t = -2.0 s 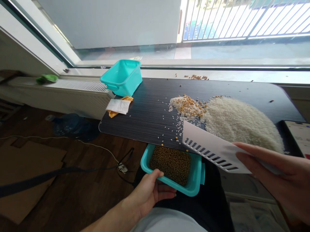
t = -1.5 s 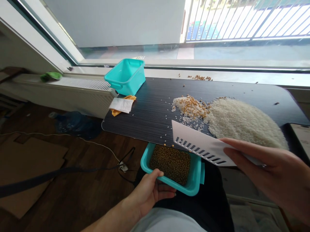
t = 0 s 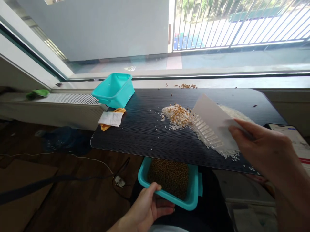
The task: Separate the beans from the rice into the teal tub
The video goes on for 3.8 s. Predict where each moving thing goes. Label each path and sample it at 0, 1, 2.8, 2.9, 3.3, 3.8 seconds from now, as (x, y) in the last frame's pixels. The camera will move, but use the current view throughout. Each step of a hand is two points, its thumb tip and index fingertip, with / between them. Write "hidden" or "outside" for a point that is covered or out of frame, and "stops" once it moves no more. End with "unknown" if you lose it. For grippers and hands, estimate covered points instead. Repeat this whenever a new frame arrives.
white slotted plastic scraper: (214, 124) (179, 121) hidden (179, 131) (181, 133) (181, 137)
teal tub with beans: (169, 182) (162, 179) (165, 179) stops
right hand: (228, 126)/(225, 120) (194, 124)/(188, 118) unknown

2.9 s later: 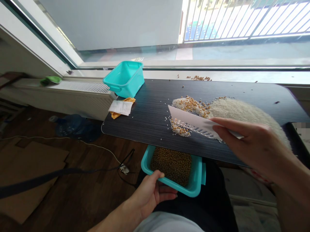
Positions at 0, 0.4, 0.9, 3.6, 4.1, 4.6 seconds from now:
white slotted plastic scraper: (194, 122) (196, 125) (195, 129) (186, 124) (185, 128) (186, 137)
teal tub with beans: (173, 169) (172, 169) (174, 169) (168, 167) (167, 166) (165, 165)
left hand: (163, 172)/(166, 174) (162, 173)/(166, 174) (165, 173)/(168, 175) (159, 171)/(162, 172) stops
right hand: (213, 126)/(204, 120) (217, 131)/(209, 123) (218, 129)/(209, 123) (203, 125)/(196, 120) (203, 129)/(196, 124) (205, 136)/(199, 133)

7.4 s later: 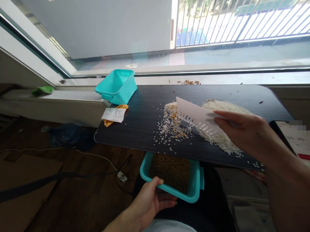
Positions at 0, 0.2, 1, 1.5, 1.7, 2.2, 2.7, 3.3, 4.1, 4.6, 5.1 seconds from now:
white slotted plastic scraper: (198, 118) (189, 118) (205, 145) (214, 154) (208, 149) (196, 150) (196, 154) (201, 156) (206, 153) (196, 128) (193, 128)
left hand: (162, 179)/(165, 180) (162, 179)/(166, 180) (165, 181)/(169, 183) (166, 183)/(171, 183) (166, 183)/(170, 184) (164, 182)/(169, 183) (164, 182)/(168, 182) (165, 181)/(168, 183) (164, 180)/(167, 180) stops
right hand: (216, 119)/(209, 112) (208, 118)/(201, 114) (233, 152)/(220, 143) (243, 164)/(230, 153) (235, 161)/(222, 150) (222, 159)/(209, 151) (223, 160)/(210, 153) (229, 163)/(216, 156) (229, 155)/(220, 151) (216, 128)/(211, 126) (211, 127)/(207, 125)

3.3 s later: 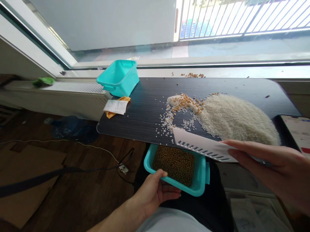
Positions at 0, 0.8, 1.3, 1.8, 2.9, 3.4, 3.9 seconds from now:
white slotted plastic scraper: (204, 146) (209, 143) (200, 120) (197, 120) (201, 136) (202, 137) (204, 144)
right hand: (233, 152)/(220, 146) (233, 145)/(223, 141) (221, 119)/(216, 118) (216, 117)/(211, 117) (224, 135)/(216, 131) (224, 139)/(216, 133) (230, 149)/(220, 142)

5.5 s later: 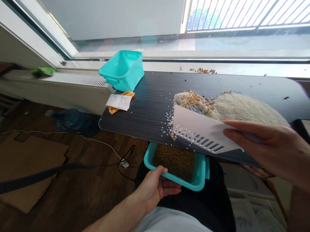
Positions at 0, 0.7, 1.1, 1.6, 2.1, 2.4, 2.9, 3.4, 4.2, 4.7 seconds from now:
white slotted plastic scraper: hidden (201, 140) (191, 140) (200, 126) (203, 134) (205, 140) (206, 143) (181, 133) (250, 122) (235, 113)
teal tub with beans: (175, 165) (174, 165) (173, 165) (173, 165) (174, 165) (174, 165) (175, 165) (173, 167) (189, 171) (185, 167)
left hand: (166, 168)/(171, 170) (165, 169)/(170, 170) (165, 169)/(168, 169) (164, 168)/(168, 170) (165, 168)/(168, 169) (166, 168)/(170, 169) (166, 169)/(170, 170) (164, 170)/(166, 171) (177, 169)/(181, 173) (174, 164)/(178, 168)

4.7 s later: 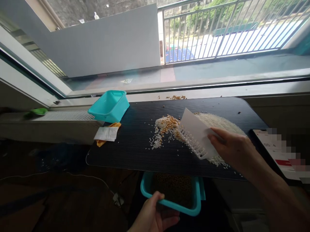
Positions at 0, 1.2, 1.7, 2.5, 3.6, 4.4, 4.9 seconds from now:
white slotted plastic scraper: (198, 134) (170, 143) (187, 151) (176, 142) (169, 144) (169, 149) (163, 151)
teal tub with beans: (172, 192) (165, 191) stops
left hand: (162, 191)/(165, 195) (156, 195)/(160, 195) (156, 195)/(161, 196) (156, 195)/(160, 196) (156, 195)/(160, 197) (155, 195)/(159, 195) (154, 195)/(158, 196)
right hand: (209, 134)/(204, 133) (189, 146)/(181, 141) (205, 158)/(198, 150) (191, 142)/(185, 137) (185, 142)/(179, 137) (184, 146)/(178, 144) (180, 149)/(174, 147)

